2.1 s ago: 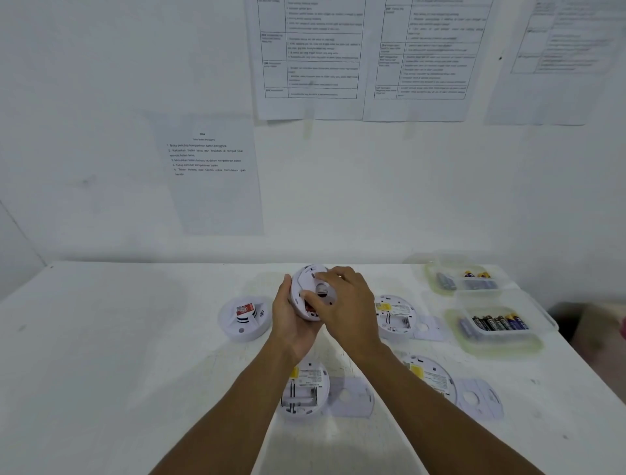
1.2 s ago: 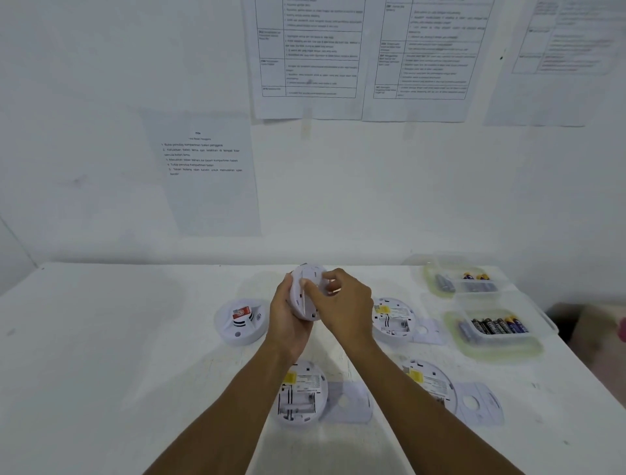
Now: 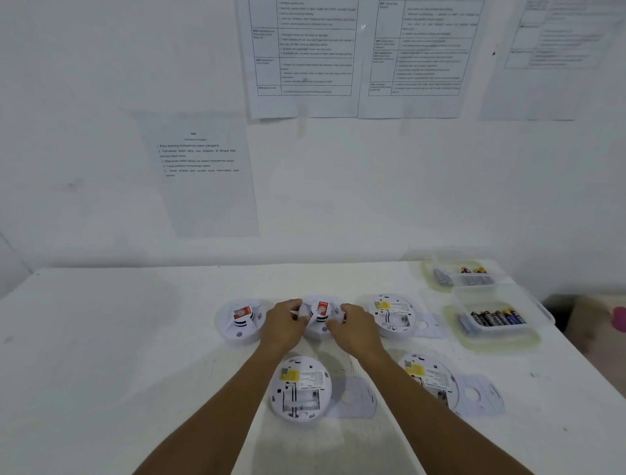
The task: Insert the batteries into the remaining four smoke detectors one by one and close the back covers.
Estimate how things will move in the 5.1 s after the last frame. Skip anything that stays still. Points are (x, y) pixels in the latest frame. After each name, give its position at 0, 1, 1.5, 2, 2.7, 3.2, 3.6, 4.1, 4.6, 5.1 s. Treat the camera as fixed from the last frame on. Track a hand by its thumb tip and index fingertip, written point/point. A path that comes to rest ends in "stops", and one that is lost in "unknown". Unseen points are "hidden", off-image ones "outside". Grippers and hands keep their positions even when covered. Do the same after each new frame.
white round smoke detector: (392, 314) (396, 309) (413, 288) (415, 276) (417, 268) (420, 262) (418, 262) (414, 263) (414, 262) (420, 263)
black battery: hidden hidden hidden hidden (441, 270) (434, 257) (416, 275) (406, 280) (405, 280) (411, 280)
black battery: hidden hidden hidden hidden hidden hidden hidden hidden (439, 268) (435, 252)
left hand: (305, 317)/(308, 319) (367, 299)/(366, 298) unknown
right hand: (330, 321)/(334, 326) (408, 312)/(404, 298) (424, 297)/(421, 276) (452, 271)/(445, 265) (441, 273)/(440, 271) (437, 253)/(441, 246) (426, 270)/(425, 269) (459, 250)/(454, 249) (439, 272)/(436, 269) (437, 254)/(439, 247)

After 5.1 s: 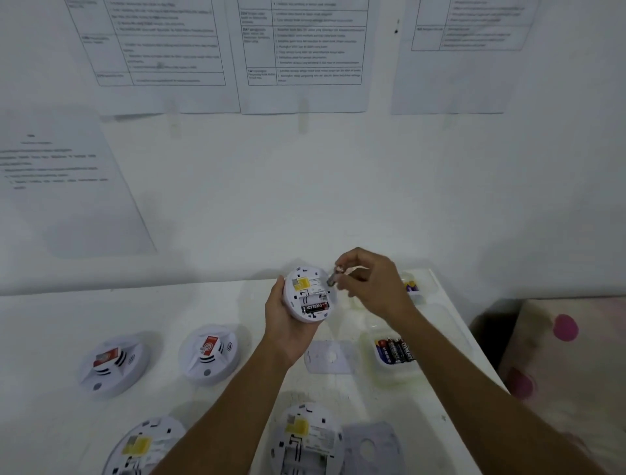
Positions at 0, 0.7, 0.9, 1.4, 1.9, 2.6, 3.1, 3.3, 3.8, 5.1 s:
white round smoke detector: (309, 294) (300, 313) (284, 319) (248, 325) (251, 321) (266, 319) (268, 321) (267, 323) (265, 322) (300, 332)
white plastic back cover: (331, 356) (331, 356) (331, 356) (319, 354) (312, 350) (291, 314) (279, 315) (278, 318) (273, 317) hidden
black battery: (315, 308) (305, 330) (289, 336) (258, 338) (259, 334) (272, 335) hidden hidden hidden hidden
black battery: (335, 277) (307, 319) (287, 327) (256, 328) (258, 325) (269, 326) hidden hidden hidden hidden
left hand: (287, 277)/(317, 271) (276, 296)/(309, 292) (258, 300)/(290, 296) (221, 307)/(254, 298) (226, 305)/(255, 297) (242, 300)/(273, 291) (246, 302)/(284, 299) (249, 304)/(284, 300) (249, 303)/(280, 296) (280, 324)/(276, 317)
right hand: (338, 279)/(339, 271) (292, 325)/(327, 277) (285, 328)/(316, 285) (317, 371)/(311, 342) (313, 360)/(316, 345) (305, 300)/(300, 296) (264, 326)/(278, 302) (261, 323)/(277, 301) (257, 321)/(275, 302) (315, 320)/(319, 313)

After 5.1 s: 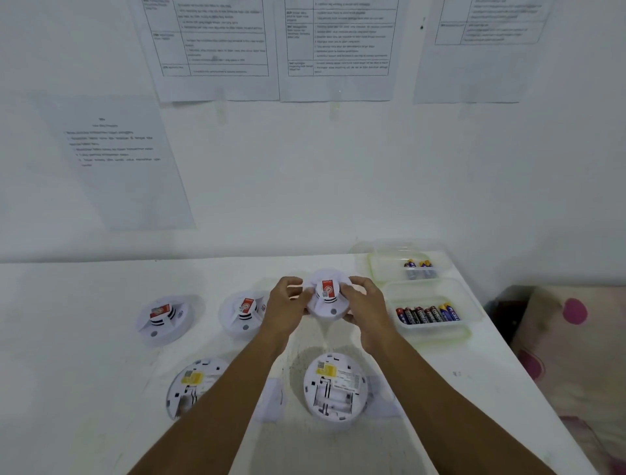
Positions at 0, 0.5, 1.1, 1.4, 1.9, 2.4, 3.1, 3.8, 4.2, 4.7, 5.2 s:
white round smoke detector: (328, 294) (328, 308) (337, 310) stops
white round smoke detector: (335, 387) (335, 387) (335, 387) (336, 387) (342, 360) (354, 323) (354, 268) (349, 261) (344, 258) stops
black battery: hidden hidden hidden hidden hidden hidden hidden (367, 261) (350, 267) stops
left hand: (310, 289)/(305, 283) (310, 304)/(311, 298) (318, 339)/(315, 336) (322, 358)/(322, 361) (309, 328)/(342, 329) (340, 294)/(360, 293) (339, 249)/(362, 251) (331, 245)/(356, 243) (322, 242)/(344, 241) (324, 238)/(346, 236) (326, 238)/(347, 235)
right hand: (341, 285)/(344, 281) (339, 304)/(344, 289) (352, 345)/(347, 332) (352, 364)/(347, 356) (359, 339)/(357, 332) (368, 301)/(364, 298) (405, 267)/(407, 262) (371, 260)/(376, 254) (361, 264)/(362, 263) (376, 256)/(369, 256) (416, 254)/(414, 255)

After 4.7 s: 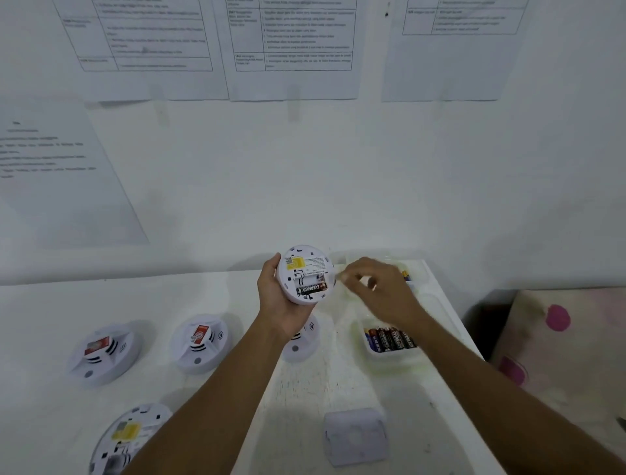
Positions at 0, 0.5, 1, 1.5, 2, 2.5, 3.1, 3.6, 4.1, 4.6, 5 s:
white round smoke detector: (305, 274) (306, 276) (303, 278) (302, 285) (299, 307) (277, 376) (284, 394) (290, 399) (296, 390) (290, 382) (286, 384)
white plastic back cover: (356, 436) (356, 436) (356, 436) (356, 436) (356, 436) (356, 436) (346, 425) (320, 388) (305, 378) (299, 372) (294, 372)
black battery: (312, 289) (312, 290) (309, 293) (305, 304) (301, 328) (283, 394) (292, 412) (293, 418) hidden hidden hidden
blue and yellow battery: hidden (393, 274) (361, 259) (303, 289) (305, 313) (281, 382) (288, 401) (289, 405) hidden hidden hidden
left hand: (286, 256)/(311, 251) (288, 256)/(313, 250) (285, 259)/(310, 254) (282, 265)/(315, 263) (277, 283)/(309, 277) (255, 347)/(290, 340) (262, 367)/(295, 355) (270, 367)/(306, 358) (279, 359)/(312, 354) (276, 358)/(305, 347) (270, 358)/(297, 344)
right hand: (341, 276)/(335, 277) (392, 266)/(390, 266) (360, 251)/(356, 246) (310, 285)/(304, 283) (284, 322)/(323, 258) (328, 425)/(324, 396) (335, 454)/(339, 429) (332, 374)/(325, 375) (287, 400)/(305, 363) (281, 388)/(297, 359) (281, 385)/(297, 362)

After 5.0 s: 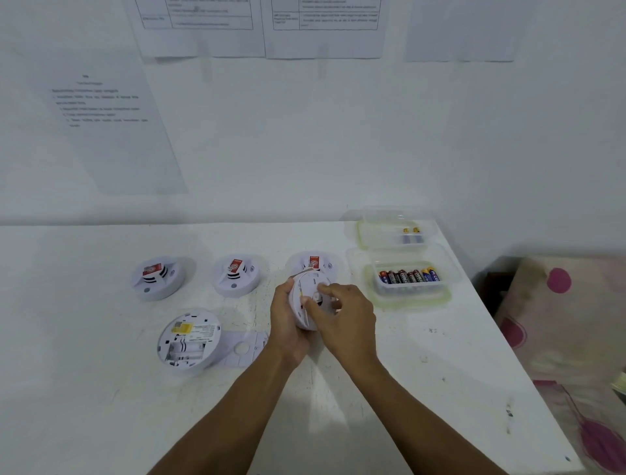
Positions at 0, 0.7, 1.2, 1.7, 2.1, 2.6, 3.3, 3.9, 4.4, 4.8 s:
white round smoke detector: (310, 299) (327, 317) (325, 326) stops
white round smoke detector: (190, 339) (190, 339) (190, 339) (190, 339) (205, 336) (210, 305) (307, 251) (339, 236) (332, 232) (322, 233)
blue and yellow battery: hidden hidden hidden hidden hidden hidden hidden (407, 233) (369, 203) (336, 233)
left hand: (297, 278)/(318, 274) (309, 312)/(311, 294) (303, 319)/(307, 309) (263, 326)/(252, 293) (207, 369)/(192, 302) (161, 292)/(204, 287) (282, 231)/(311, 234) (323, 214)/(351, 213) (316, 213)/(340, 210) (304, 215)/(330, 212)
right hand: (307, 297)/(319, 284) (342, 322)/(344, 307) (335, 330)/(344, 319) (283, 337)/(281, 326) (224, 339)/(222, 328) (220, 308)/(219, 294) (366, 226)/(364, 224) (403, 226)/(406, 223) (372, 199)/(371, 195) (340, 231)/(339, 223)

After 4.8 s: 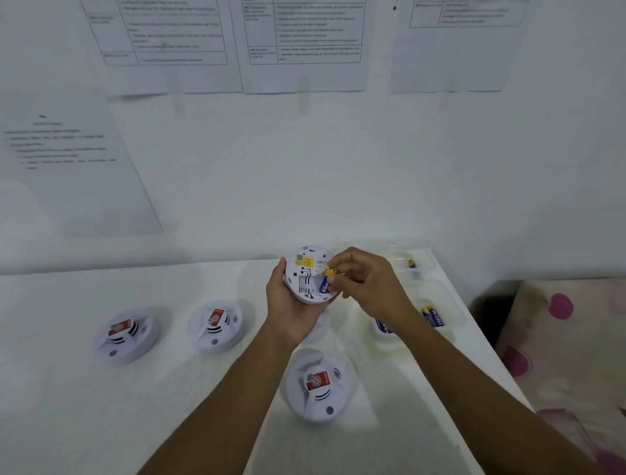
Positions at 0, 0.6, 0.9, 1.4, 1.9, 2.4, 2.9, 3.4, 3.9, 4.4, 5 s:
white round smoke detector: (312, 274) (299, 274) (300, 267) (309, 268) (309, 274) (302, 275) (306, 276) (292, 289) (293, 294) (222, 331) (174, 351)
white plastic back cover: (225, 424) (225, 424) (225, 424) (225, 424) (225, 424) (225, 424) (225, 424) (225, 424) (225, 424) (225, 424) (203, 416)
blue and yellow battery: (327, 281) (298, 291) (301, 282) (310, 280) (311, 285) (303, 286) (307, 290) (289, 306) (290, 314) (220, 353) (166, 377)
blue and yellow battery: (413, 267) (413, 267) (413, 267) (394, 268) (380, 268) (371, 263) (320, 260) (288, 297) (288, 306) (211, 352) (144, 383)
left hand: (291, 259)/(320, 253) (271, 262)/(303, 258) (273, 254)/(304, 247) (285, 254)/(314, 246) (288, 256)/(314, 250) (279, 257)/(306, 252) (281, 259)/(313, 255) (262, 274)/(298, 271) (259, 282)/(293, 276) (181, 326)/(217, 308) (134, 345)/(163, 332)
right hand: (331, 279)/(330, 270) (312, 293)/(314, 290) (326, 273)/(322, 275) (396, 258)/(408, 255) (377, 267)/(388, 260) (367, 263)/(366, 258) (325, 262)/(320, 254) (298, 293)/(298, 292) (276, 303)/(310, 267) (245, 351)/(260, 318) (207, 423)/(225, 411)

